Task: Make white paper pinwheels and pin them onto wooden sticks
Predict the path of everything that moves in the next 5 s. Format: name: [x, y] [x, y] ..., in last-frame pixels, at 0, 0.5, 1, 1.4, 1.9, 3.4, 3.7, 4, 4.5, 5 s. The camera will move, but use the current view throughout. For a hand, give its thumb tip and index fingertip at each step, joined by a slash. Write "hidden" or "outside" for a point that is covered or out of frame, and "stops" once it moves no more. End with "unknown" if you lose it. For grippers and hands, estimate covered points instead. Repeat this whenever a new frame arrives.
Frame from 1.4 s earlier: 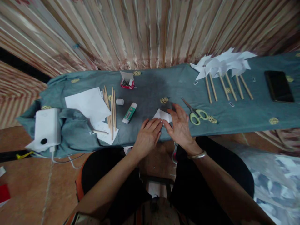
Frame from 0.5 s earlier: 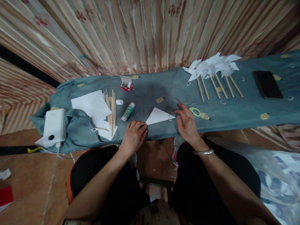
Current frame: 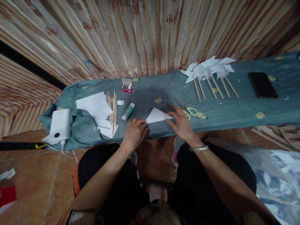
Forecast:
white paper square: [157, 116] [161, 107] [156, 117] [158, 119] [156, 120] [158, 119] [157, 120] [155, 120] [155, 120] [149, 117]
left hand: [147, 128]/[147, 124] [153, 124]/[157, 111] [156, 124]/[157, 124] [155, 129]/[157, 128] [150, 124]/[152, 119] [156, 135]/[158, 123] [149, 137]/[152, 126] [142, 141]/[145, 130] [142, 139]/[143, 128] unknown
right hand: [167, 119]/[167, 115] [170, 117]/[168, 118] [168, 127]/[160, 124] [166, 126]/[162, 126] [163, 118]/[164, 121] [159, 121]/[163, 119] [165, 121]/[166, 120] [169, 121]/[167, 121] [168, 121]/[168, 121] [163, 116]/[163, 117]

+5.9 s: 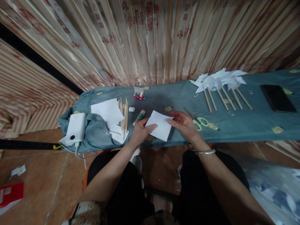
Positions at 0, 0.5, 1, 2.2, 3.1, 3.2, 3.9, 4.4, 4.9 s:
white paper square: [159, 126] [162, 124] [160, 121] [159, 117] stops
green and white glue stick: [140, 117] [140, 116] [143, 117] [163, 130] [163, 130] [163, 130] [166, 128] [166, 126] [165, 124]
left hand: [158, 125]/[157, 122] [142, 118]/[139, 110] [146, 119]/[145, 112] [166, 130]/[166, 123] [165, 131]/[167, 123] [165, 131]/[167, 123] [167, 134]/[167, 124] [167, 133]/[167, 123] [166, 131]/[165, 121]
right hand: [168, 120]/[170, 115] [170, 120]/[170, 116] [171, 117]/[170, 111] [168, 122]/[168, 118] [170, 120]/[165, 117] [171, 120]/[166, 117] [170, 128]/[165, 121] [171, 127]/[167, 121] [169, 128]/[166, 115]

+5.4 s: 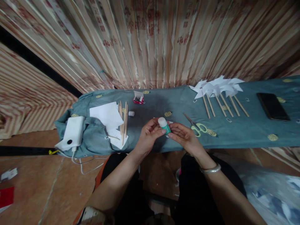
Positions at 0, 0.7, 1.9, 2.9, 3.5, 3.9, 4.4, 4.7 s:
white paper square: [161, 126] [161, 128] [167, 131] [168, 132] [156, 115] [156, 115] [154, 114] [157, 116]
green and white glue stick: [165, 127] [182, 121] [167, 110] [168, 113] stops
scissors with light green handles: [195, 126] [195, 126] [195, 126] [194, 125] [184, 133] [177, 133] [180, 135] [178, 138]
left hand: [168, 131]/[164, 122] [159, 126]/[160, 121] [164, 139]/[166, 134] [163, 134]/[167, 128] [156, 120]/[155, 110] [155, 120]/[153, 109] [153, 119]/[151, 108] [155, 121]/[155, 110]
right hand: [167, 135]/[167, 128] [185, 129]/[184, 126] [169, 114]/[170, 112] [197, 129]/[196, 124] [188, 140]/[181, 134] [181, 134]/[173, 133] [187, 137]/[175, 137] [182, 145]/[172, 141]

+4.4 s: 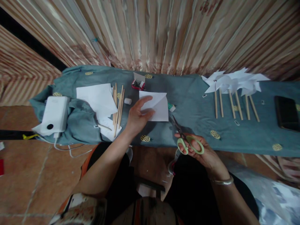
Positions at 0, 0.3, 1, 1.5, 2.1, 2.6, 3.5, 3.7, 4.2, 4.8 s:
white paper square: [155, 106] [159, 109] [162, 112] [162, 113] [163, 113] [165, 115] [167, 118] stops
scissors with light green handles: [184, 137] [180, 140] stops
left hand: [153, 112]/[152, 98] [155, 115]/[157, 102] [159, 118]/[161, 105] [159, 119]/[162, 106] [159, 119]/[161, 106] [162, 121]/[164, 108] [165, 124]/[167, 111] stops
right hand: [192, 141]/[176, 137] [184, 149]/[172, 141] [183, 149]/[170, 140] [183, 151]/[171, 143] [177, 150]/[171, 141] [177, 150]/[171, 141] [177, 150]/[171, 142] stops

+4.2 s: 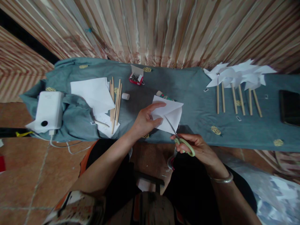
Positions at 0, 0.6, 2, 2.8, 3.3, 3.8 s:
white paper square: [167, 114] [166, 114] [176, 114] [166, 105] [162, 97] [165, 100]
scissors with light green handles: [178, 137] [178, 137] [204, 111] [191, 121] [175, 134] [174, 135]
left hand: [162, 121]/[167, 107] [163, 120]/[166, 106] [182, 128]/[178, 118] [169, 108]/[164, 104] [166, 104]/[161, 98] [167, 107]/[162, 105]
right hand: [177, 147]/[170, 140] [177, 147]/[171, 140] [189, 115]/[192, 111] [179, 128]/[180, 120] [170, 143]/[165, 138] [169, 142]/[165, 139]

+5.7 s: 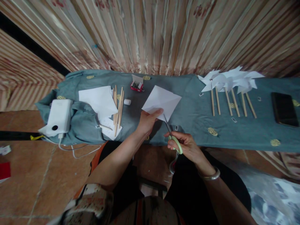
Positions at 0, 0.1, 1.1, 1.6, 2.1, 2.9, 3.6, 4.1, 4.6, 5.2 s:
white paper square: [162, 103] [162, 103] [163, 105] [165, 107] [167, 109] [167, 108] [170, 119] [178, 112] [162, 103] [164, 104]
scissors with light green handles: [171, 134] [171, 134] [172, 134] [172, 133] [172, 132] [172, 132] [201, 121] [198, 118] [181, 129] [173, 135]
left hand: [164, 110]/[160, 107] [164, 110]/[160, 107] [165, 114]/[161, 110] [167, 115]/[164, 113] [168, 117]/[165, 113] [168, 116]/[165, 112] [170, 123]/[167, 116] [174, 118]/[175, 117] [161, 104]/[159, 102] [161, 104]/[161, 104]
right hand: [165, 143]/[164, 139] [165, 144]/[164, 139] [165, 142]/[166, 138] [166, 141]/[166, 138] [166, 140]/[166, 137] [165, 141]/[165, 137] [190, 126]/[190, 120] [186, 119]/[188, 119] [177, 132]/[172, 131] [169, 141]/[166, 141]

